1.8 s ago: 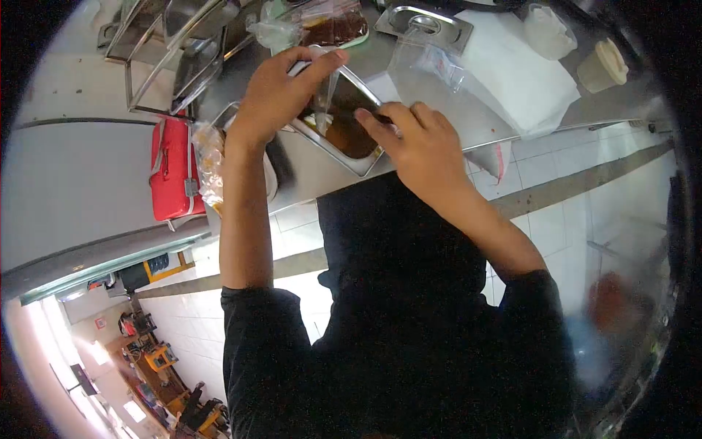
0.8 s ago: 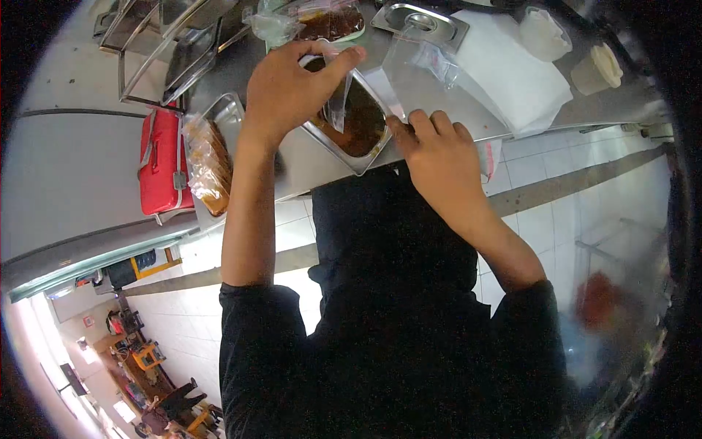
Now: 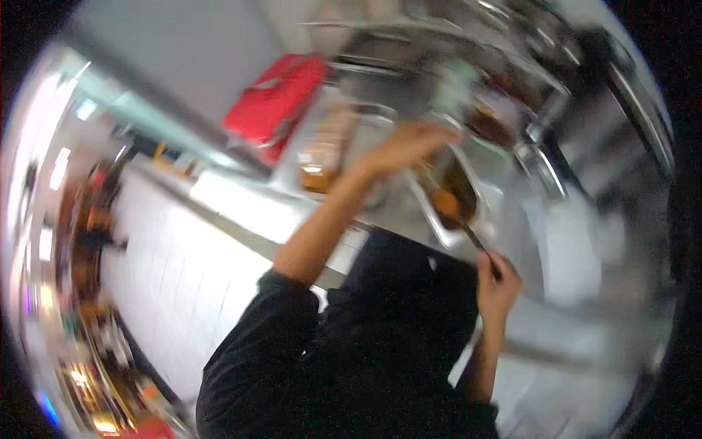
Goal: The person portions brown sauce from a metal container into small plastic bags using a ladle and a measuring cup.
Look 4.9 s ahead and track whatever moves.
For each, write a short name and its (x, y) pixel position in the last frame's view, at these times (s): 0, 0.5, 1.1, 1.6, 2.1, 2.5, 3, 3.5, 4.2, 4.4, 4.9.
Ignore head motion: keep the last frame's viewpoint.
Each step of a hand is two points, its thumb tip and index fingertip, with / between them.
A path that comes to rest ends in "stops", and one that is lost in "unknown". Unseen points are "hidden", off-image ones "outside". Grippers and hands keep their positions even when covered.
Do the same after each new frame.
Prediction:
black-handled ladle: (467, 228) (458, 217) (466, 216) (498, 193) (487, 180) (485, 182) (483, 185) (484, 178) (466, 214) stops
small clear zip bag: (437, 154) (411, 149) (376, 145) (416, 166) (437, 172) (439, 168) (443, 170) (444, 171) (447, 159) (449, 172) (444, 167)
left hand: (449, 145)/(456, 137) (402, 135)/(411, 132) (373, 131)/(378, 121) (422, 177)/(404, 141) (446, 188)/(427, 148) (447, 188)/(429, 147) (446, 187)/(428, 145) (448, 187)/(432, 147) (456, 182)/(435, 131) (429, 160)/(426, 133) (414, 146)/(423, 145)
right hand: (485, 256)/(489, 253) (472, 243)/(477, 233) (482, 243)/(487, 238) (514, 233)/(519, 229) (508, 221)/(517, 213) (506, 222)/(514, 211) (509, 224)/(516, 213) (503, 218)/(511, 206) (442, 198)/(465, 166) (455, 175)/(456, 162) (465, 150)/(452, 151)

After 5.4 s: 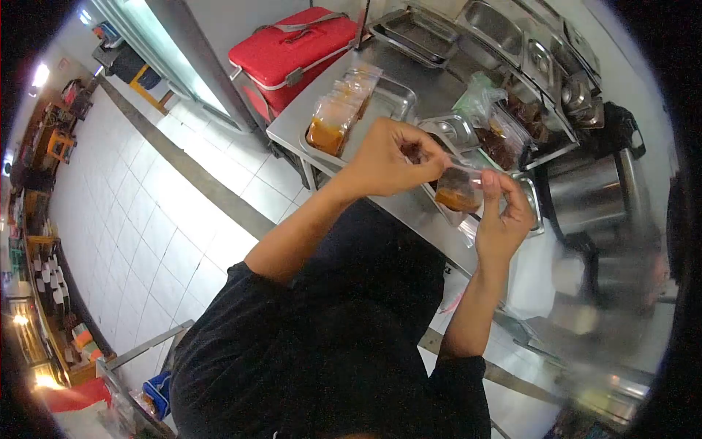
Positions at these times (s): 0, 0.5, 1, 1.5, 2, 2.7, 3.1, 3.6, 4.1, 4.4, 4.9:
small clear zip bag: (460, 189) (415, 193) (321, 130) (323, 136) (335, 135) stops
small clear zip bag: hidden hidden hidden hidden (469, 243) (427, 269) (411, 254) (405, 256) (393, 262) (392, 267) (380, 266)
left hand: (440, 166)/(439, 163) (412, 172)/(412, 170) (289, 115)/(291, 100) (328, 157)/(328, 136) (332, 164)/(333, 128) (417, 279)/(421, 278) (406, 264)/(407, 264) (398, 280)/(399, 275) (378, 270)/(368, 272) (391, 262)/(377, 269) (388, 272)/(387, 251)
right hand: (486, 174)/(483, 172) (431, 177)/(432, 173) (331, 115)/(335, 112) (339, 148)/(338, 132) (471, 246)/(480, 243) (428, 283)/(432, 281) (412, 268)/(431, 252) (405, 283)/(407, 272) (396, 285)/(406, 280) (396, 277)/(406, 265) (368, 285)/(372, 271)

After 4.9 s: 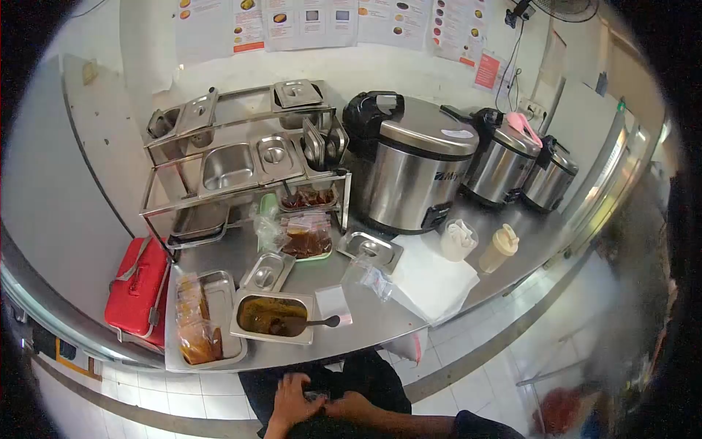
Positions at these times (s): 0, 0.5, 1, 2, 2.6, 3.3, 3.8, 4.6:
black-handled ladle: (307, 323) (307, 323) (307, 323) (309, 322) (319, 331) (331, 334) (332, 326) (333, 337)
small clear zip bag: (316, 395) (316, 402) (277, 392) (265, 298) (289, 305) (301, 310) (319, 314) (317, 301)
left hand: (318, 397)/(305, 385) (313, 413)/(305, 391) (296, 406)/(276, 374) (263, 273)/(274, 276) (291, 282)/(292, 281) (308, 287)/(297, 288) (333, 300)/(311, 291) (325, 283)/(307, 275)
right hand: (327, 410)/(318, 401) (331, 410)/(330, 406) (292, 412)/(294, 403) (333, 329)/(326, 319) (341, 343)/(329, 324) (352, 350)/(339, 332) (344, 340)/(340, 327) (351, 340)/(343, 335)

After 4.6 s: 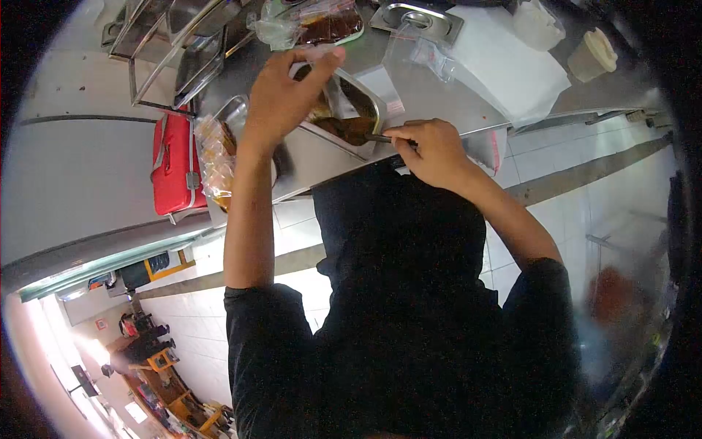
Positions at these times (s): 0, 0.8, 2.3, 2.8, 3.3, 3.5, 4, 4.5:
black-handled ladle: (375, 137) (337, 120) (270, 115) (277, 102) (331, 72) (323, 106) (335, 111) (328, 122)
small clear zip bag: (333, 88) (217, 127) (265, 132) (266, 124) (255, 122) (249, 114) (278, 100) (257, 94)
left hand: (334, 59)/(314, 57) (218, 131)/(211, 111) (280, 128)/(253, 118) (282, 127)/(252, 115) (256, 115)/(243, 99) (255, 108)/(242, 88) (291, 100)/(268, 66) (255, 94)/(236, 72)
right hand: (400, 139)/(388, 133) (376, 126)/(378, 121) (328, 100)/(309, 96) (327, 105)/(327, 93) (376, 78)/(379, 73) (373, 102)/(368, 91) (366, 126)/(365, 119) (363, 121)/(365, 114)

